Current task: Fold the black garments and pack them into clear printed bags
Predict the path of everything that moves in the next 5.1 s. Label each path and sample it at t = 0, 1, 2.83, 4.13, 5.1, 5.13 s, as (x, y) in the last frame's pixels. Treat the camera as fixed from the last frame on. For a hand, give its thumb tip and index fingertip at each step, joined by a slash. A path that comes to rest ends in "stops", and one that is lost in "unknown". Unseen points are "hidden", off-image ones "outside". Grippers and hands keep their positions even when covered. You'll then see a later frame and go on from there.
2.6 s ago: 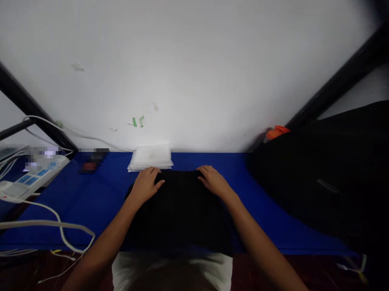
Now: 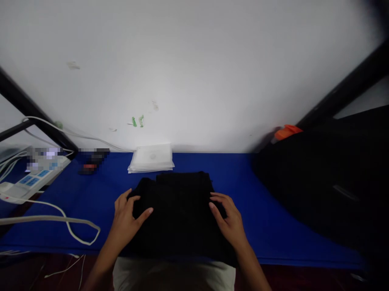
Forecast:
black garment: (177, 210) (186, 211) hidden hidden hidden hidden
clear printed bag: (152, 157) (152, 157) (178, 198) (174, 206) (191, 158) (191, 158)
left hand: (148, 207)/(140, 197) (188, 217)/(192, 210) (170, 226)/(192, 204) (151, 210)/(157, 212) (139, 236)/(147, 235) (139, 236)/(147, 234)
right hand: (212, 204)/(210, 199) (205, 221)/(191, 200) unknown

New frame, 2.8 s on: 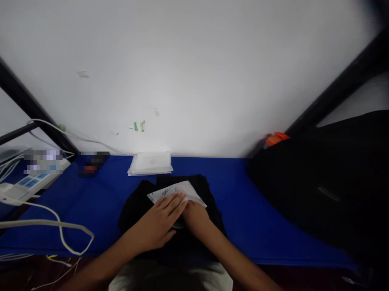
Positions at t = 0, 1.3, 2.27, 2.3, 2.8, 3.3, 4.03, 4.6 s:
black garment: hidden (170, 221) (170, 221) (170, 221) (174, 217) (177, 204) (174, 207) (173, 208)
clear printed bag: (177, 199) (173, 207) (190, 161) stops
left hand: (169, 227)/(191, 204) (153, 207)/(158, 210) (139, 237)/(146, 236) (139, 237)/(146, 235) (140, 205)/(144, 204) (158, 182)/(161, 179) (139, 197)/(142, 190) (137, 213)/(135, 203)

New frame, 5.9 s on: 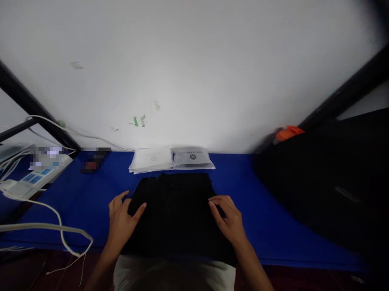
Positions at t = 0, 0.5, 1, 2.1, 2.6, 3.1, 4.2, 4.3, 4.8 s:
black garment: (176, 210) (185, 212) (186, 213) (190, 218) (185, 212) hidden hidden hidden hidden
clear printed bag: (152, 158) (152, 158) (152, 158) (170, 174) (177, 192) (178, 199) (171, 204) (169, 203) (170, 201)
left hand: (143, 202)/(134, 202) (175, 216)/(180, 206) (178, 211)/(181, 204) (154, 187)/(165, 179) (164, 217)/(187, 197) (165, 223)/(182, 206) (146, 201)/(150, 204) (144, 198)/(147, 197) (180, 197)/(181, 198)
right hand: (211, 203)/(209, 204) (210, 205)/(207, 206) (200, 222)/(187, 217) (196, 227)/(185, 214) (194, 211)/(179, 195) unknown

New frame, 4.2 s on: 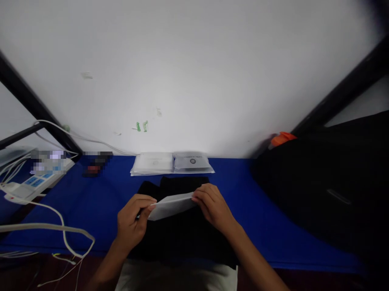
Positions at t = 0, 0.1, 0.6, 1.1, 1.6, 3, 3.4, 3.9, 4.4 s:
clear printed bag: (173, 206) (171, 205) (172, 203) (172, 201) (170, 201) (166, 202) (167, 206) (172, 203) (188, 154)
left hand: (150, 203)/(154, 205) (147, 199)/(150, 198) (182, 199)/(183, 200) (158, 191)/(163, 193) (158, 194)/(161, 195) (160, 199)/(164, 198) (160, 198)/(163, 200) (155, 196)/(159, 199) (152, 249)/(157, 232)
right hand: (195, 198)/(192, 198) (193, 199)/(191, 196) (187, 201)/(182, 194) (193, 198)/(184, 199) (189, 199)/(178, 195) (171, 201)/(169, 200) (168, 198)/(166, 200) (181, 203)/(177, 191) (207, 163)/(195, 154)

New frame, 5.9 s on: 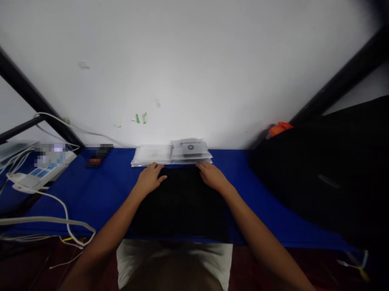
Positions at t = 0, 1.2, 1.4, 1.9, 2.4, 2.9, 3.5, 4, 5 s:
black garment: (181, 196) (176, 199) (176, 199) (175, 200) (173, 200) (175, 199) (176, 200) (174, 198) (181, 199)
left hand: (163, 175)/(163, 168) (142, 184)/(143, 180) (141, 188)/(142, 189) (142, 200)/(145, 190) (136, 200)/(137, 198) (144, 181)/(139, 173) (148, 197)/(140, 189) (145, 182)/(143, 180) (176, 199)/(178, 194)
right hand: (203, 172)/(195, 166) (204, 197)/(201, 195) (204, 197)/(201, 196) (204, 198)/(201, 197) (206, 196)/(203, 192) (204, 198)/(201, 192) (206, 198)/(202, 193) (207, 199)/(203, 194) (186, 204)/(175, 188)

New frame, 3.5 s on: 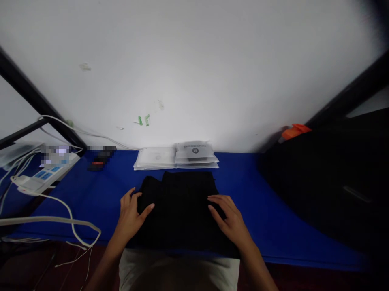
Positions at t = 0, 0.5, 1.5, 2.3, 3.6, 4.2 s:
black garment: (179, 209) (177, 207) (185, 208) (192, 213) (186, 215) (189, 189)
clear printed bag: (156, 158) (156, 158) (156, 158) (155, 158) (183, 198) (188, 195)
left hand: (150, 203)/(143, 193) (147, 188)/(145, 185) (180, 207)/(182, 202) (144, 165)/(151, 164) (168, 218)/(186, 205) (168, 215)/(174, 219)
right hand: (212, 207)/(207, 200) (213, 207)/(208, 202) (190, 212)/(178, 195) (209, 228)/(182, 207) (188, 205)/(174, 200) (170, 218)/(166, 218)

